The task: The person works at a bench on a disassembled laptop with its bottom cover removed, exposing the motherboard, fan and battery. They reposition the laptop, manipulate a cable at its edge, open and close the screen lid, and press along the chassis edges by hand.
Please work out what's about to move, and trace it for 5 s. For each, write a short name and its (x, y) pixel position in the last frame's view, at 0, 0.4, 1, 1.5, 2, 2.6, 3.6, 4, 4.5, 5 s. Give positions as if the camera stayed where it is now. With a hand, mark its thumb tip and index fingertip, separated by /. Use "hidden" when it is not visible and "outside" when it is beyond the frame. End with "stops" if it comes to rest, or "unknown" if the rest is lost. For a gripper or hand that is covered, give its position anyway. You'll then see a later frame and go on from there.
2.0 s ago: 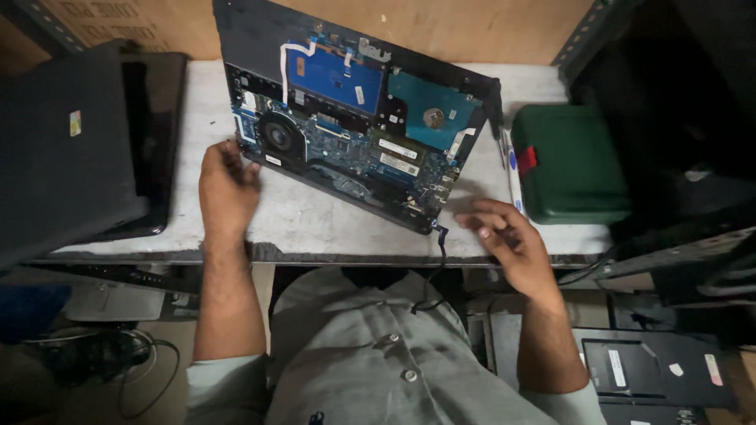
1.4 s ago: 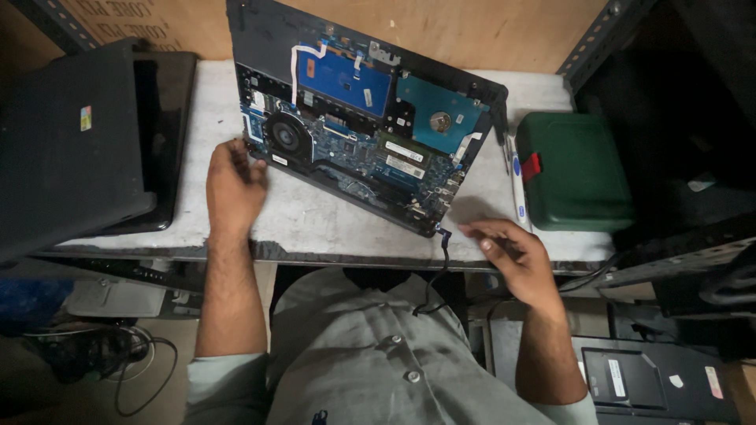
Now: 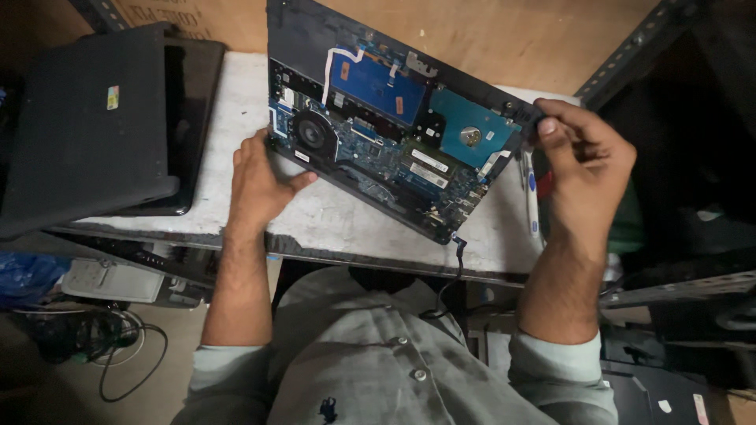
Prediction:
open laptop with exposed motherboard: (387, 123) (384, 123) (381, 130) (370, 141) (368, 139) (366, 146) (359, 160) (359, 153) (369, 149) (366, 147)
left hand: (313, 180)/(267, 127) (313, 181)/(267, 129) (312, 180)/(267, 131) (310, 181)/(261, 132) (309, 180)/(259, 130) (309, 180)/(261, 134) (281, 169)/(275, 147) (294, 175)/(272, 147) (299, 174)/(262, 134) (302, 175)/(259, 130)
right hand: (543, 122)/(545, 105) (535, 132)/(543, 111) (526, 153)/(540, 129) (498, 187)/(527, 157) (472, 214)/(510, 180) (451, 261)/(475, 237) (427, 289)/(447, 280) (433, 286)/(449, 276) (458, 256)/(483, 235) (471, 238)/(499, 220)

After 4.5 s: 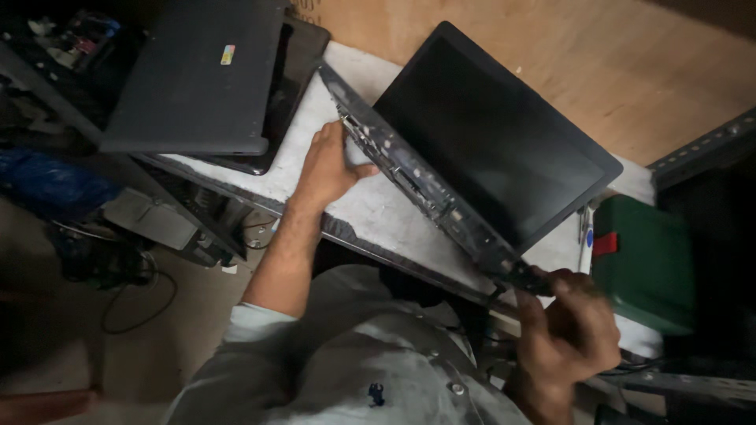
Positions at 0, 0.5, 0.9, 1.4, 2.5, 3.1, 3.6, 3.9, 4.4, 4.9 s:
open laptop with exposed motherboard: (458, 168) (455, 165) (455, 164) (461, 162) (447, 178) (444, 177) (461, 162) (465, 153) (488, 145) (485, 147)
left hand: (374, 172)/(353, 126) (377, 174)/(351, 122) (383, 178)/(352, 122) (380, 177)/(353, 126) (359, 151)/(352, 127) (359, 157)/(350, 130) (383, 177)/(363, 127) stops
right hand: (525, 292)/(561, 279) (541, 279)/(575, 269) (547, 279)/(582, 267) (522, 292)/(552, 288) (460, 333)/(480, 333) (466, 331)/(486, 330) (536, 286)/(559, 277) (598, 240)/(619, 222) (607, 206)/(648, 176) (550, 267)/(555, 253)

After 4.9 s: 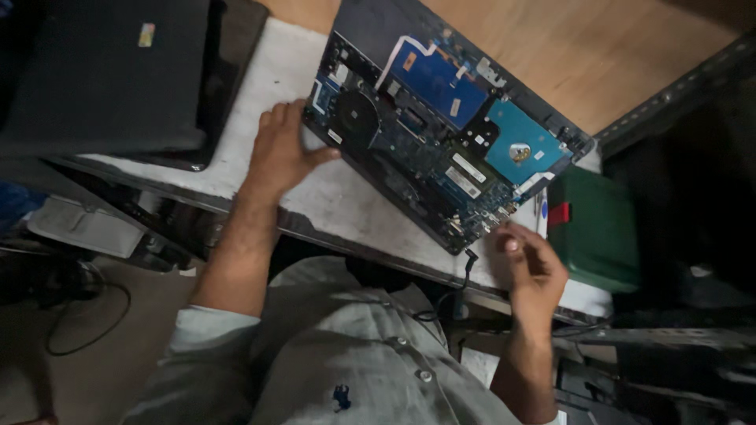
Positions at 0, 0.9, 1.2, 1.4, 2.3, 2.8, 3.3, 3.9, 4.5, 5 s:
open laptop with exposed motherboard: (439, 124) (437, 127) (437, 125) (438, 124) (434, 128) (412, 137) (407, 138) (428, 131) (429, 128) (421, 130)
black power cable: (465, 281) (467, 284) (468, 282) (468, 282) (471, 284) (489, 274) (482, 268) (466, 277) (465, 272) (471, 276)
right hand: (510, 241)/(514, 227) (484, 252)/(484, 243) (481, 252)/(481, 242) (481, 252)/(479, 242) (486, 253)/(481, 245) (489, 256)/(487, 248) (487, 259)/(485, 248) (476, 252)/(476, 246) stops

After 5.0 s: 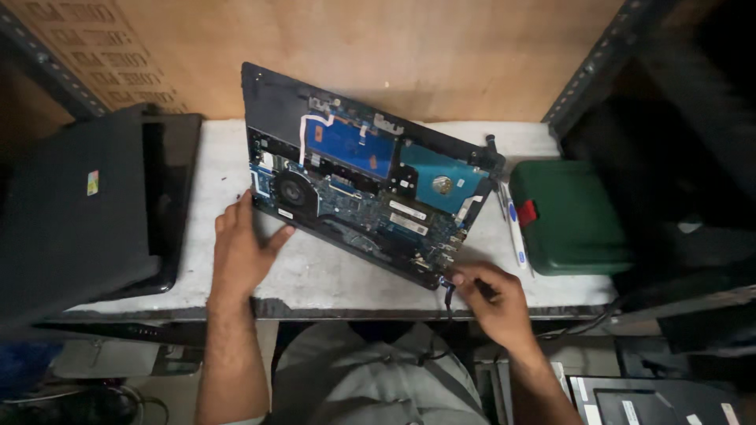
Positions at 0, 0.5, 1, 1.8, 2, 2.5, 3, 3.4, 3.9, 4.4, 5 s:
left hand: (291, 231)/(246, 190) (293, 232)/(252, 190) (293, 230)/(251, 190) (292, 231)/(251, 191) (292, 231)/(250, 191) (291, 231)/(248, 189) (288, 227)/(243, 189) (289, 227)/(240, 188) (248, 227)/(222, 188) (214, 226)/(214, 203) (233, 233)/(239, 205)

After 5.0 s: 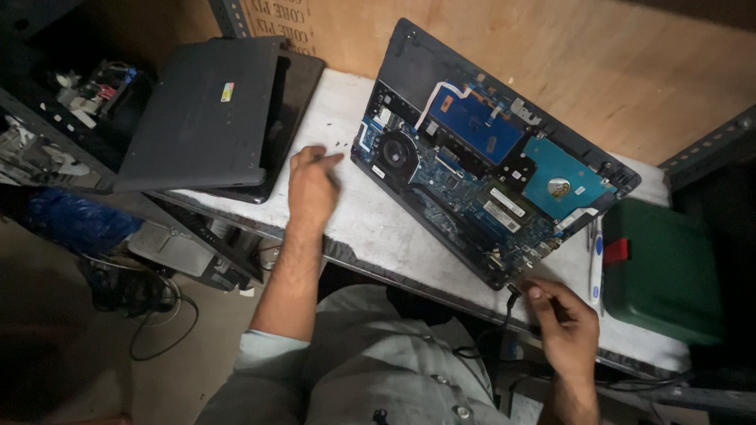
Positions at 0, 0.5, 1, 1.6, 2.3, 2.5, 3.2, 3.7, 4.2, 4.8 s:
left hand: (324, 176)/(338, 153) (335, 174)/(337, 132) (324, 151)/(336, 134) (324, 156)/(341, 138) (324, 147)/(333, 116) (325, 145)/(334, 121) (323, 157)/(341, 140) (327, 156)/(342, 146) (327, 153)/(338, 145) (343, 139)/(347, 121)

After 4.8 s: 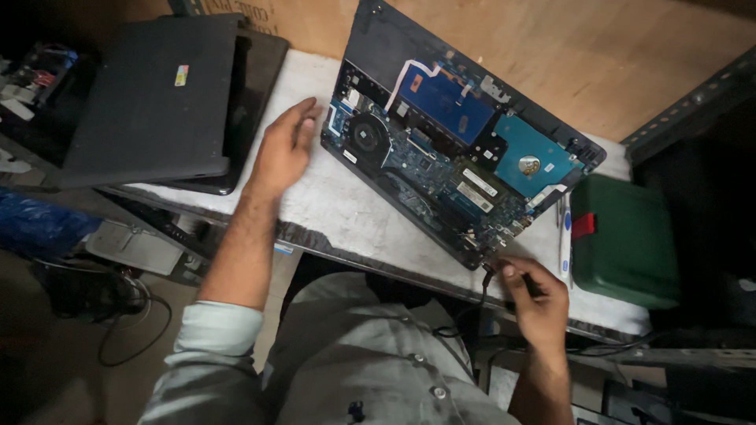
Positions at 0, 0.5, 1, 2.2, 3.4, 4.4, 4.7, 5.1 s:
open laptop with exposed motherboard: (451, 135) (449, 134) (451, 133) (445, 119) (436, 119) (433, 135) stops
black power cable: (483, 297) (532, 264) stops
left hand: (311, 122)/(314, 103) (321, 130)/(327, 107) (325, 134)/(328, 102) (318, 134)/(317, 126) (309, 133)/(312, 120) (317, 132)/(315, 106) stops
right hand: (507, 270)/(503, 261) (532, 253)/(531, 243) (537, 222)/(542, 214) (565, 156)/(565, 149) (557, 162)/(559, 153) (541, 204)/(546, 198) (539, 206)/(544, 198) (543, 205)/(549, 194)

